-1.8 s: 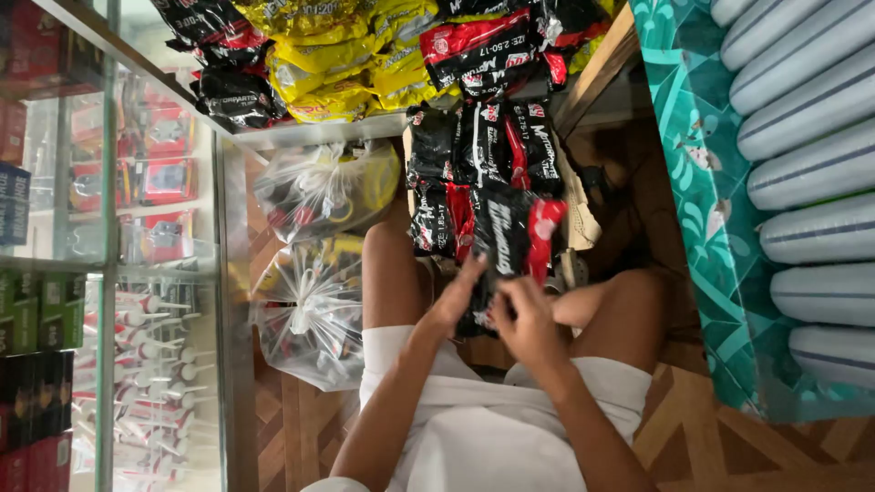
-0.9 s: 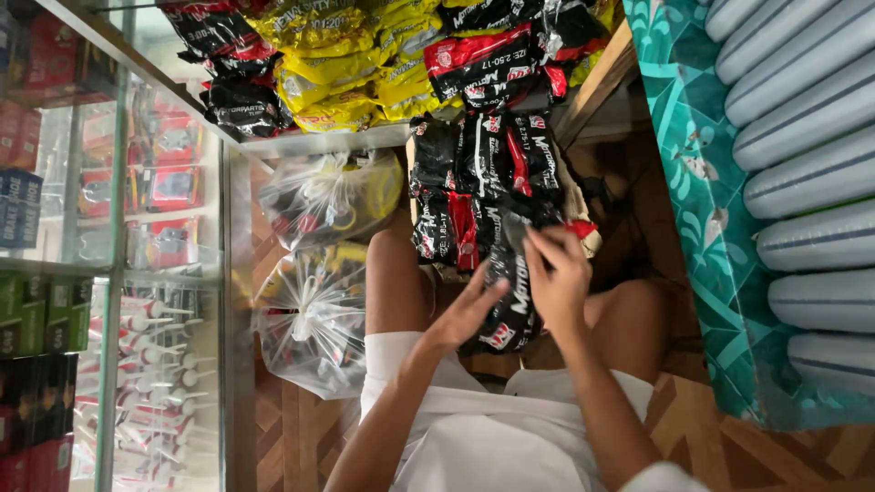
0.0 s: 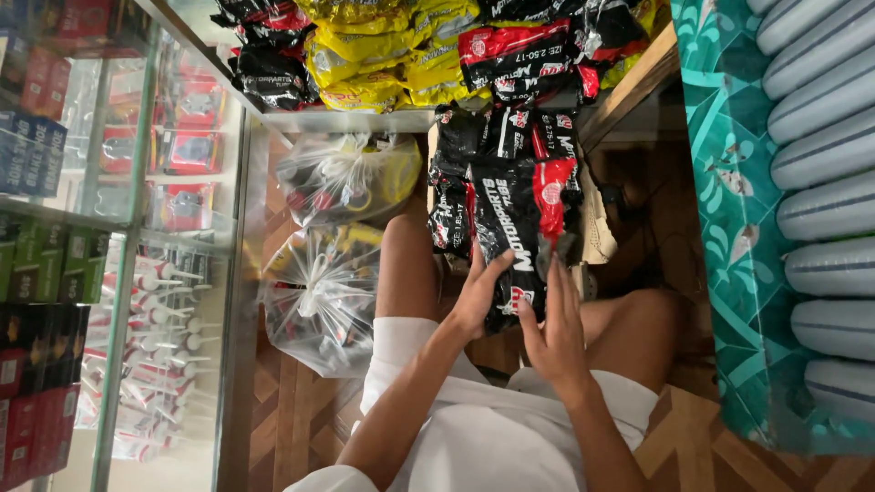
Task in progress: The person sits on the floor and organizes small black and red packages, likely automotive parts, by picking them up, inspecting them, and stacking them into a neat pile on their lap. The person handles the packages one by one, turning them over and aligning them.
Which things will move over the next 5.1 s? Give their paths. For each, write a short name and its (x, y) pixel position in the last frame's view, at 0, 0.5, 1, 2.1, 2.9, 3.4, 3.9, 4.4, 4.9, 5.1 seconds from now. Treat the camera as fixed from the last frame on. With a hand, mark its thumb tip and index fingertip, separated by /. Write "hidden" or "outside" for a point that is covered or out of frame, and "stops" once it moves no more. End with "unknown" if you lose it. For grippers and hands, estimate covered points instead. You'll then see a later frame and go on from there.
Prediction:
black and red inner tube package: (520, 235) (566, 275) (528, 232) (566, 246) (509, 238) (506, 251) (498, 252) (512, 249) (503, 292) (498, 257)
small gray wiping cloth: (551, 254) (625, 246) (551, 280) hidden (529, 276) (556, 293) (564, 286) (569, 268) (530, 242) (520, 248)
left hand: (508, 253)/(501, 230) (551, 295)/(545, 260) (515, 251)/(505, 234) (567, 298)/(536, 231) (484, 245)/(533, 259) (505, 269)/(522, 259) (488, 278)/(514, 280) (501, 299)/(519, 286) (498, 316)/(512, 304) (481, 292)/(497, 296)
right hand: (520, 305)/(554, 262) (558, 288)/(603, 242) (506, 332)/(526, 289) (557, 325)/(560, 291) (483, 369)/(505, 302) (526, 331)/(572, 277) (517, 342)/(568, 283) (496, 343)/(541, 279) (494, 296)/(516, 248) (499, 309)/(507, 273)

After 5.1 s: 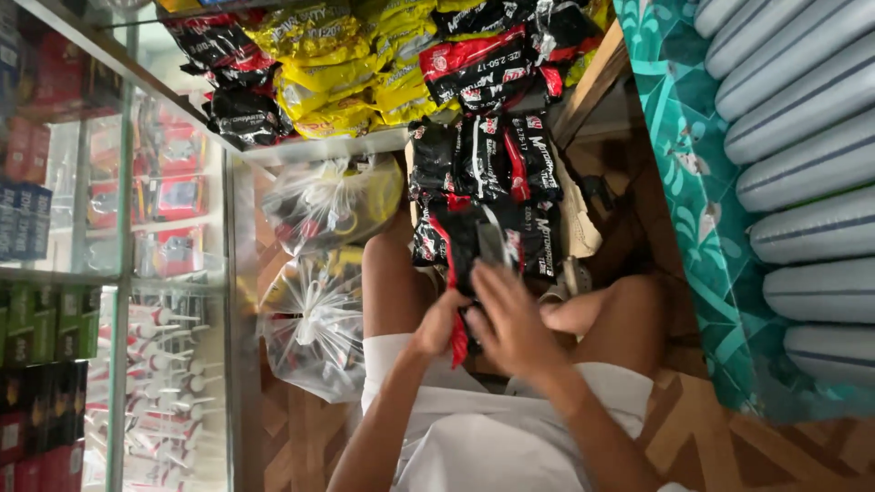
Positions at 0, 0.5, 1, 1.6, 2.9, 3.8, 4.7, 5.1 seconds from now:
black and red inner tube package: (476, 260) (476, 247) (534, 238) (531, 210) (541, 232) (537, 214) stops
small gray wiping cloth: (489, 249) (520, 266) hidden hidden hidden hidden hidden hidden
left hand: (463, 296)/(480, 298) (480, 273)/(497, 287) (498, 276)/(503, 243) (459, 295)/(467, 277) (471, 275)/(483, 267) (469, 287)/(477, 283) (460, 258)/(465, 262) (482, 269)/(484, 277)
right hand: (475, 311)/(480, 275) (487, 317)/(515, 269) (542, 284)/(557, 257) (532, 223)/(565, 226) (559, 230)/(559, 222) (516, 246)/(554, 219) (518, 240)/(551, 213) (522, 241)/(564, 208)

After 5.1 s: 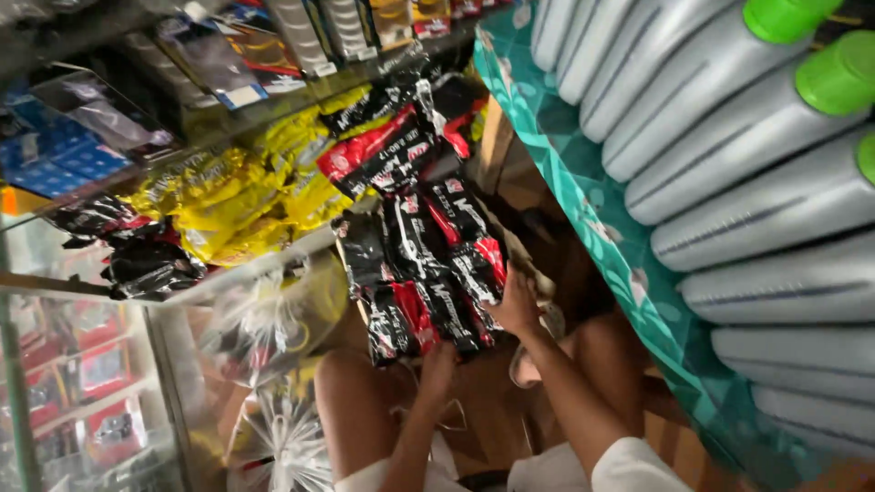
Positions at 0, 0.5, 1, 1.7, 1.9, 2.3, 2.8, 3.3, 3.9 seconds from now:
black and red inner tube package: (481, 276) (487, 279) (497, 292) stops
black and red inner tube package: (437, 314) (423, 306) (422, 310) (427, 321) (427, 328) (437, 336) (439, 361) (437, 375) (449, 377)
small gray wiping cloth: hidden (528, 313) (531, 359) (535, 354) (534, 353) (540, 339) (471, 352) (448, 378) (466, 393)
left hand: (454, 345)/(458, 352) (445, 311)/(401, 318) (450, 311)/(406, 312) (447, 290)/(409, 318) (446, 295)/(445, 301) (442, 318)/(442, 327) (453, 381)/(441, 331) (428, 398)/(402, 348) (478, 406)/(433, 342)
right hand: (482, 304)/(511, 259) (507, 322)/(508, 303) (549, 336)/(521, 323) (560, 322)/(513, 319) (562, 306)/(518, 315) (563, 316)/(537, 304) (467, 428)/(465, 368) (450, 484)/(448, 391) (458, 433)/(455, 370)

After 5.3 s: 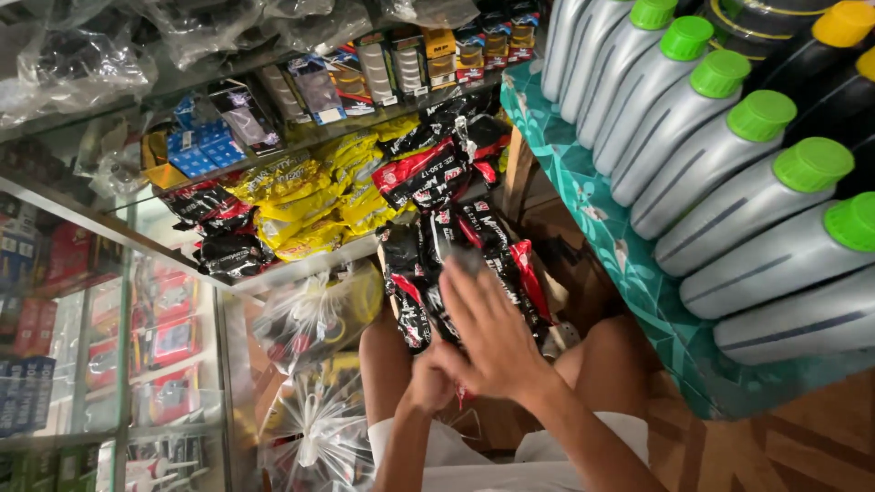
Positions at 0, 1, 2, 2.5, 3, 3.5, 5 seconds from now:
black and red inner tube package: (444, 312) (437, 289) (455, 318) (443, 298) (433, 292) (428, 316) (456, 296)
small gray wiping cloth: (465, 264) (476, 305) (463, 236) (425, 307) (486, 275) (432, 283) (497, 338)
left hand: (458, 349)/(466, 322) (440, 309)/(433, 283) (465, 319)/(448, 296) (405, 310)/(441, 300) (445, 317)/(442, 290) (429, 336)/(465, 321) (478, 311)/(421, 266)
right hand: (438, 340)/(448, 271) (443, 396)/(473, 325) (458, 328)/(466, 251) (426, 401)/(431, 330) (464, 363)/(490, 291) (421, 379)/(427, 305) (483, 367)/(504, 318)

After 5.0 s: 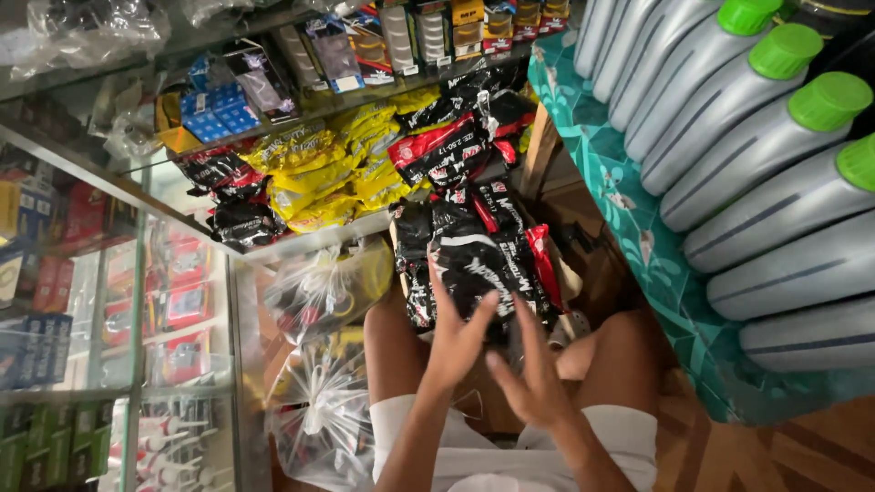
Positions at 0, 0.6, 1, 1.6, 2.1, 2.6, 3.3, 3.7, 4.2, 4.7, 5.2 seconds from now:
black and red inner tube package: (472, 280) (480, 328) (454, 310) (460, 312) (461, 321) (474, 336) (470, 358) (427, 325) (452, 326) (494, 345) (486, 352)
small gray wiping cloth: (511, 325) (478, 264) (487, 271) (501, 282) (512, 291) (506, 266) (489, 302) (511, 313) (532, 324) (547, 331) (536, 333)
left hand: (495, 297)/(437, 248) (462, 302)/(481, 291) (428, 284)/(454, 271) (429, 310)/(467, 283) (449, 319)/(475, 301) (477, 344)/(489, 316) (494, 364)/(495, 339) (413, 310)/(430, 309) (447, 315)/(469, 313) (496, 339)/(430, 300) (499, 337)/(483, 317)
right hand: (496, 354)/(520, 305) (471, 331)/(476, 271) (474, 391)/(487, 327) (525, 330)/(540, 282) (503, 336)/(522, 280) (487, 341)/(506, 276) (490, 322)/(481, 290) (448, 401)/(450, 349) (461, 363)/(483, 313) (523, 348)/(528, 321) (524, 334)/(535, 315)

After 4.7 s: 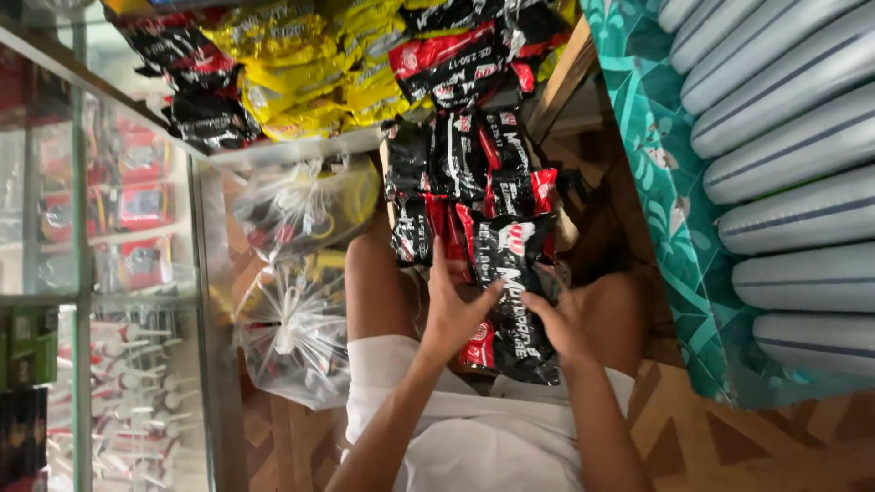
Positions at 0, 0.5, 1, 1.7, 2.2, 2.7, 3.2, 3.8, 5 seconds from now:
black and red inner tube package: (506, 294) (491, 299) (469, 270) (452, 213) (456, 217) (468, 226) (468, 226) (468, 226) hidden
black and red inner tube package: (413, 228) (413, 228) (413, 228) (412, 226) (412, 221) (422, 236) (423, 242) (424, 229) (456, 245)
small gray wiping cloth: (550, 283) (537, 282) hidden hidden hidden (494, 246) (474, 246) (426, 257) (482, 207)
left hand: (501, 286)/(435, 237) (499, 283)/(483, 260) (473, 263)/(463, 255) (408, 240)/(411, 249) (433, 233)/(392, 236) (423, 227)/(415, 233) (426, 242)/(425, 242) (421, 240)/(441, 246) (441, 254)/(438, 243)
right hand: (524, 297)/(530, 270) (525, 283)/(537, 265) (465, 291)/(485, 268) (460, 229)/(489, 210) (475, 245)/(493, 223) (481, 247)/(488, 241) (477, 246)/(469, 237) (422, 305)/(430, 254) (442, 289)/(472, 217)

